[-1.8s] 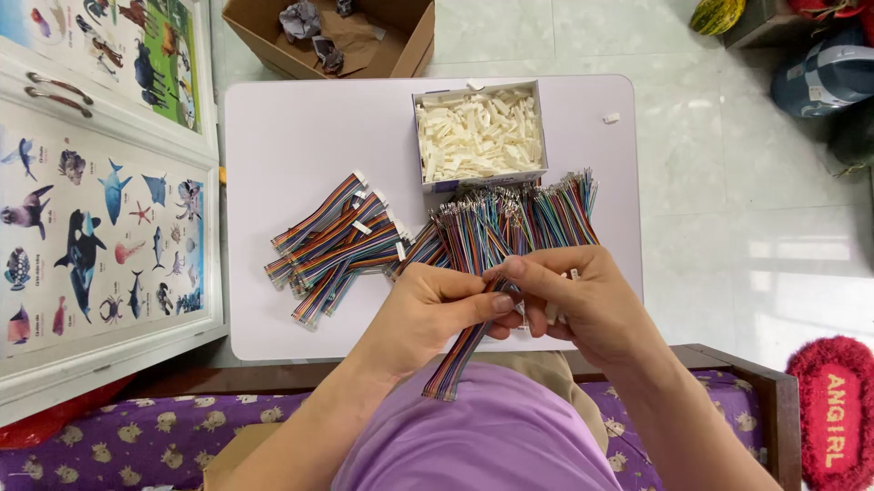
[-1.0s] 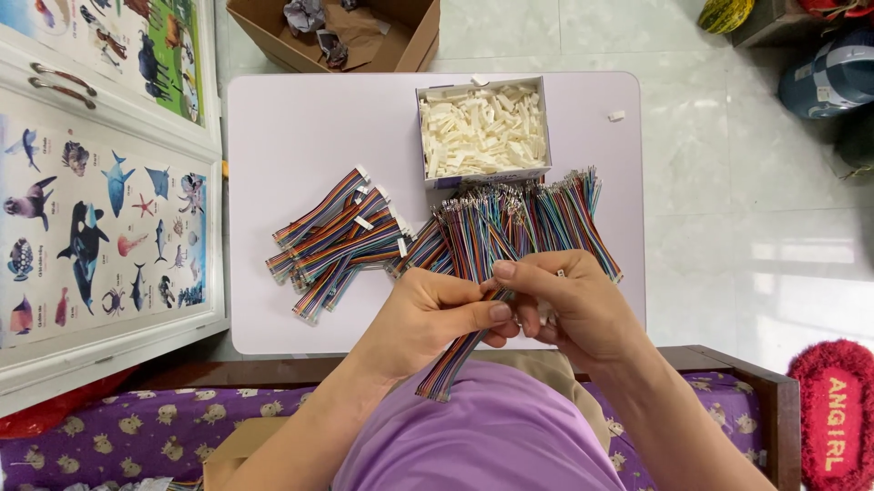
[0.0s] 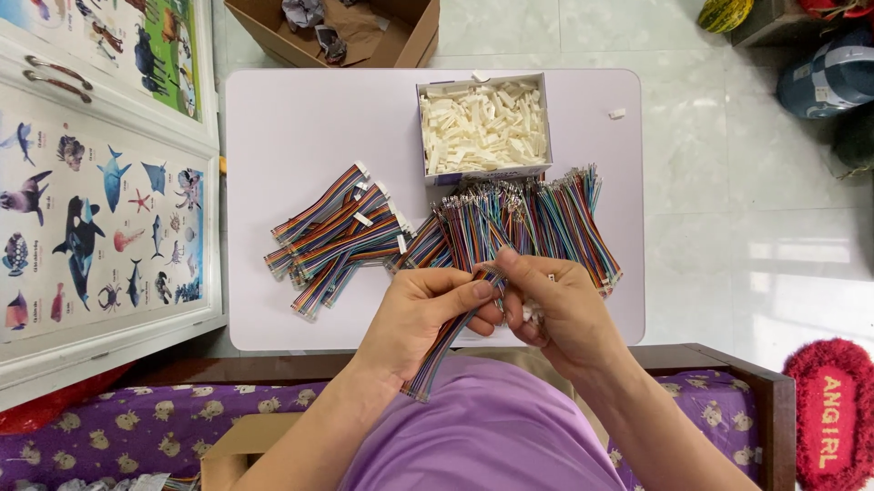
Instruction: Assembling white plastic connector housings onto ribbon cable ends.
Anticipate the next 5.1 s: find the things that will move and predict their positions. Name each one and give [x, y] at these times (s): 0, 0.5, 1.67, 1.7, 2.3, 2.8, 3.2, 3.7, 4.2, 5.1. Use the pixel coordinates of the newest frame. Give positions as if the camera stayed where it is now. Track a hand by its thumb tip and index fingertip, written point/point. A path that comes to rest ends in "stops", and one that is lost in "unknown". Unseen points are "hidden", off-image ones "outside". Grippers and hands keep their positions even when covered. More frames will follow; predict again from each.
rainbow ribbon cable: [445, 337] [438, 342] [434, 338] [435, 343] [418, 348] [415, 343] [410, 344] [413, 345] [451, 316] [391, 296]
handful of white connector housings: [530, 314] [533, 326] [530, 294] [529, 290] [544, 297] [545, 294] [544, 299] [532, 298] [516, 310] [520, 282]
white connector housing: hidden [469, 289] [505, 312] [502, 311] [496, 314] [491, 307] [487, 307] [481, 297] [471, 310] [454, 275]
left hand: [480, 286]/[493, 293] [477, 311]/[488, 318] [482, 320]/[489, 325] [484, 322]/[490, 327] [476, 328]/[478, 341] [477, 323]/[476, 335] [475, 326]/[471, 334] [480, 324]/[477, 333] [464, 326]/[460, 344] [441, 281]/[433, 284]
right hand: [501, 264]/[482, 278] [503, 291]/[492, 284] [501, 315]/[494, 305] [500, 316]/[492, 305] [510, 313]/[494, 304] [507, 309]/[492, 301] [501, 309]/[489, 299] [487, 314]/[481, 306] [477, 317]/[474, 312] [481, 295]/[475, 287]

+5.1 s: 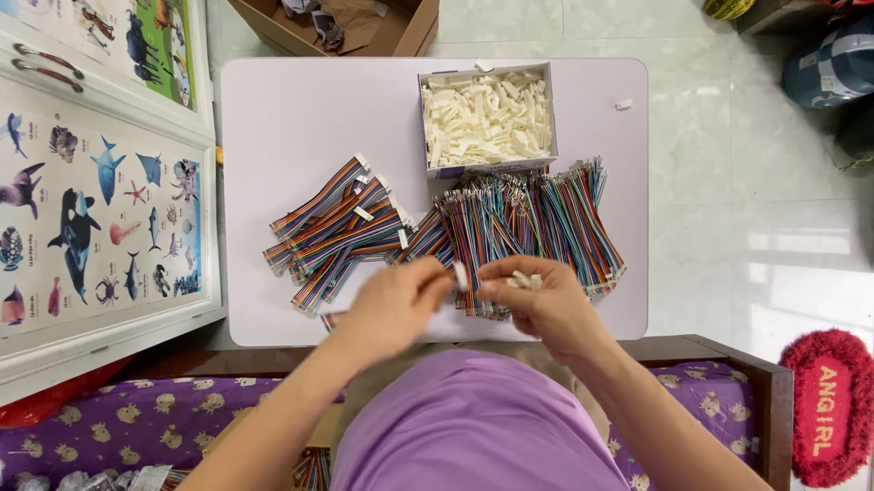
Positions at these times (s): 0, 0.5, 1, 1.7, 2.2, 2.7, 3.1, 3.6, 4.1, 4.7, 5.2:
rainbow ribbon cable: [396, 297] [337, 222] stops
rainbow ribbon cable: hidden [509, 246] [499, 268] [458, 287] [464, 347] [459, 342] [441, 325] [442, 349] [444, 345] [423, 342] [421, 333]
handful of white connector housings: [526, 281] [547, 304] [571, 330] [534, 354] [536, 335] [538, 315] [540, 298] [535, 310] [536, 337] [544, 327] [550, 305]
white connector housing: [460, 276] [391, 209] stops
white connector housing: hidden hidden hidden hidden hidden hidden hidden [506, 275] [486, 292] [499, 298] [496, 291]
left hand: [446, 280]/[438, 283] [480, 319]/[483, 280] [501, 349]/[519, 318] [435, 218]/[458, 218] [499, 295]/[507, 300] [496, 287]/[507, 297] [476, 275]/[492, 284] [486, 317]/[495, 327] [493, 311]/[502, 324] [482, 313]/[484, 331] [485, 313]/[482, 327]
right hand: [486, 294]/[480, 286] [544, 272]/[528, 291] [544, 335]/[536, 359] [490, 352]/[485, 367] [512, 257]/[481, 272] [514, 257]/[488, 267] [531, 248]/[488, 245] [522, 274]/[484, 257] [512, 302]/[482, 292] [516, 296]/[497, 293] [511, 297]/[498, 293]

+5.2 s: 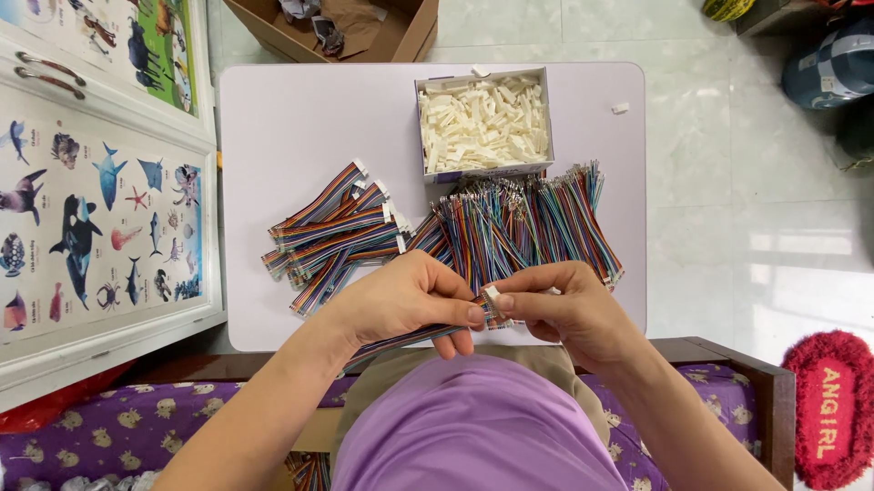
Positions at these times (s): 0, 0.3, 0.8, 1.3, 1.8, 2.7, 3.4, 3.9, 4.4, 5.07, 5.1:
rainbow ribbon cable: [417, 336] [417, 331] [435, 329] [435, 336] [429, 329] [431, 322] [425, 322] [431, 317] [405, 296] [411, 303] [412, 303]
handful of white connector housings: [545, 307] [549, 294] [551, 294] [541, 299] [543, 290] [532, 290] [524, 292] [524, 290] [535, 283] [530, 289] [529, 289]
white connector housing: [492, 293] [491, 298] [499, 298] [490, 303] [490, 289] [480, 289] [472, 293] [473, 285] [482, 279] stops
left hand: [480, 316]/[477, 330] [477, 313]/[474, 326] [484, 320]/[483, 331] [478, 319]/[477, 330] [483, 313]/[481, 327] [474, 305]/[477, 320] [461, 307]/[459, 325] [464, 293]/[463, 314] [465, 303]/[451, 296] [468, 296]/[458, 301] [468, 295]/[458, 300]
right hand: [506, 299]/[494, 295] [500, 309]/[491, 302] [510, 305]/[501, 304] [495, 312]/[490, 311] [494, 301]/[488, 299] [484, 303]/[480, 301] [476, 308]/[475, 306] [482, 295]/[480, 299] [491, 287]/[488, 286] [485, 290]/[482, 291] [485, 289]/[482, 292]

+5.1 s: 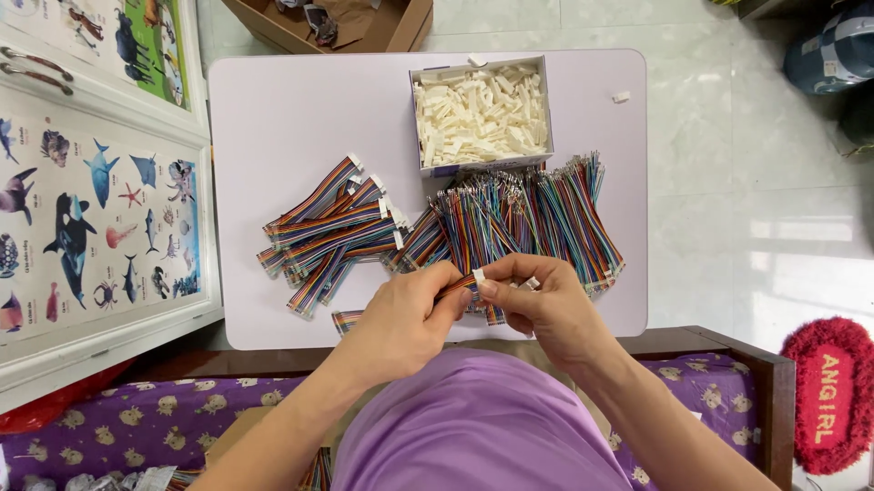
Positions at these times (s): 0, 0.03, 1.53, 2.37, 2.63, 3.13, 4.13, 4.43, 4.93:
rainbow ribbon cable: [407, 303] [407, 303] [315, 209] stops
rainbow ribbon cable: hidden hidden [454, 256] [455, 328] [454, 333] [455, 342] [441, 347] [437, 345] [422, 348]
handful of white connector housings: [529, 285] [527, 285] hidden hidden hidden hidden [534, 316] [541, 321] [552, 330]
white connector housing: [478, 278] [478, 278] [372, 199] stops
white connector housing: hidden hidden hidden hidden hidden hidden [491, 276] [473, 290] [495, 304]
left hand: [465, 294]/[455, 299] [465, 293]/[455, 298] [487, 313]/[505, 303] [485, 291]/[493, 299] [487, 295]/[494, 302] [487, 292]/[502, 297] [481, 313]/[492, 319] [479, 310]/[492, 314] [472, 324]/[477, 338]
right hand: [483, 287]/[479, 288] [483, 286]/[480, 288] [496, 318]/[496, 336] [514, 243]/[510, 289] [500, 256]/[492, 291] [488, 262]/[471, 273] [509, 269]/[489, 263] [497, 289]/[484, 286] [510, 306]/[496, 299]

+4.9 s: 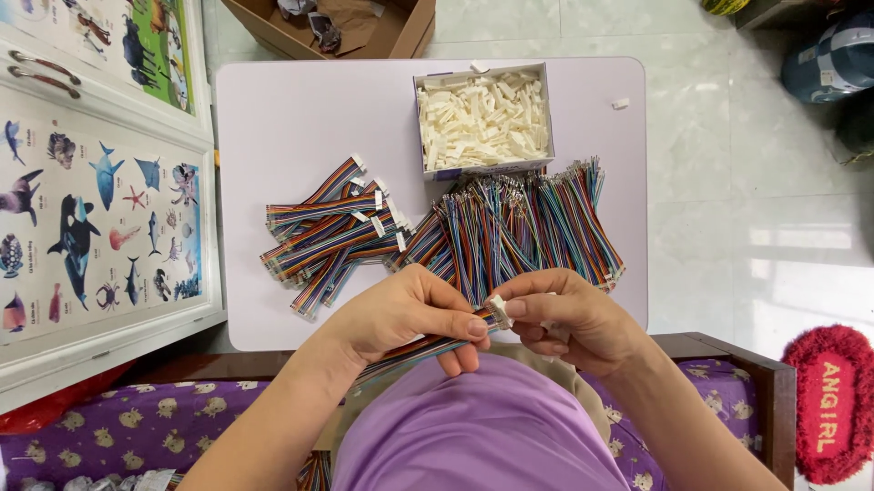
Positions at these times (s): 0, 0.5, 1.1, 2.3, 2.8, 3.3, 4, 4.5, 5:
rainbow ribbon cable: [426, 348] [423, 343] [426, 341] [439, 334] [447, 333] [441, 303] [319, 217] stops
handful of white connector housings: [554, 331] [556, 299] hidden [536, 293] [533, 304] [532, 289] hidden hidden hidden
white connector housing: [498, 306] [498, 303] [496, 303] [492, 291] [489, 306] [491, 288] [357, 183] stops
left hand: [476, 323]/[481, 338] [481, 324]/[478, 335] [481, 323]/[478, 335] [483, 318]/[482, 327] [470, 321]/[469, 342] [477, 310]/[467, 327] [447, 299]/[451, 251] [485, 316]/[483, 290] [480, 302]/[515, 300]
right hand: [513, 307]/[500, 301] [515, 307]/[500, 302] [509, 304]/[500, 304] [496, 304]/[493, 301] [494, 307]/[492, 307] [498, 294]/[496, 294] [546, 238]/[525, 253] [500, 288]/[515, 325] [510, 294]/[506, 308]

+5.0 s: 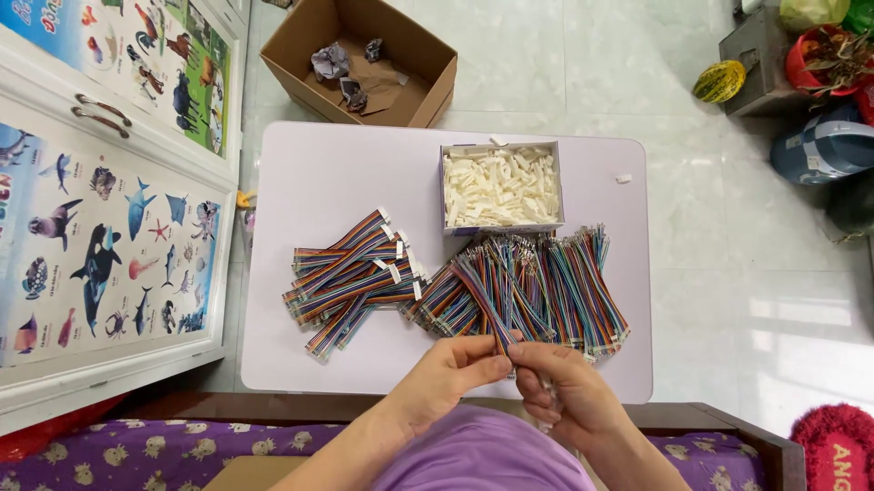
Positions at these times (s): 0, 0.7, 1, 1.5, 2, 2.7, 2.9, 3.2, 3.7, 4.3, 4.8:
rainbow ribbon cable: [485, 303] [482, 282] [474, 289] [477, 320] [483, 378] [473, 389] [474, 376] [467, 357] [462, 382] [439, 394] [434, 389]
handful of white connector housings: hidden hidden [542, 363] hidden hidden hidden hidden [552, 355] [558, 376] [563, 389] hidden
white connector housing: hidden hidden hidden hidden hidden hidden hidden [535, 322] [512, 332] [511, 360] [507, 357]
left hand: [494, 350]/[526, 351] [499, 339]/[518, 346] [500, 339]/[513, 348] [461, 266]/[482, 265] [509, 339]/[519, 346] [516, 344]/[525, 354] [508, 330]/[520, 339] [493, 324]/[506, 330] [494, 352]/[504, 360] [491, 376]/[491, 389] [490, 371]/[488, 384]
right hand: [520, 344]/[517, 358] [514, 344]/[520, 370] [509, 356]/[504, 370] [507, 387]/[499, 400] [544, 305]/[507, 318] [516, 314]/[497, 324] [526, 306]/[509, 314] [549, 306]/[505, 289] [525, 338]/[505, 326] [527, 364]/[512, 355] [523, 361]/[510, 355]

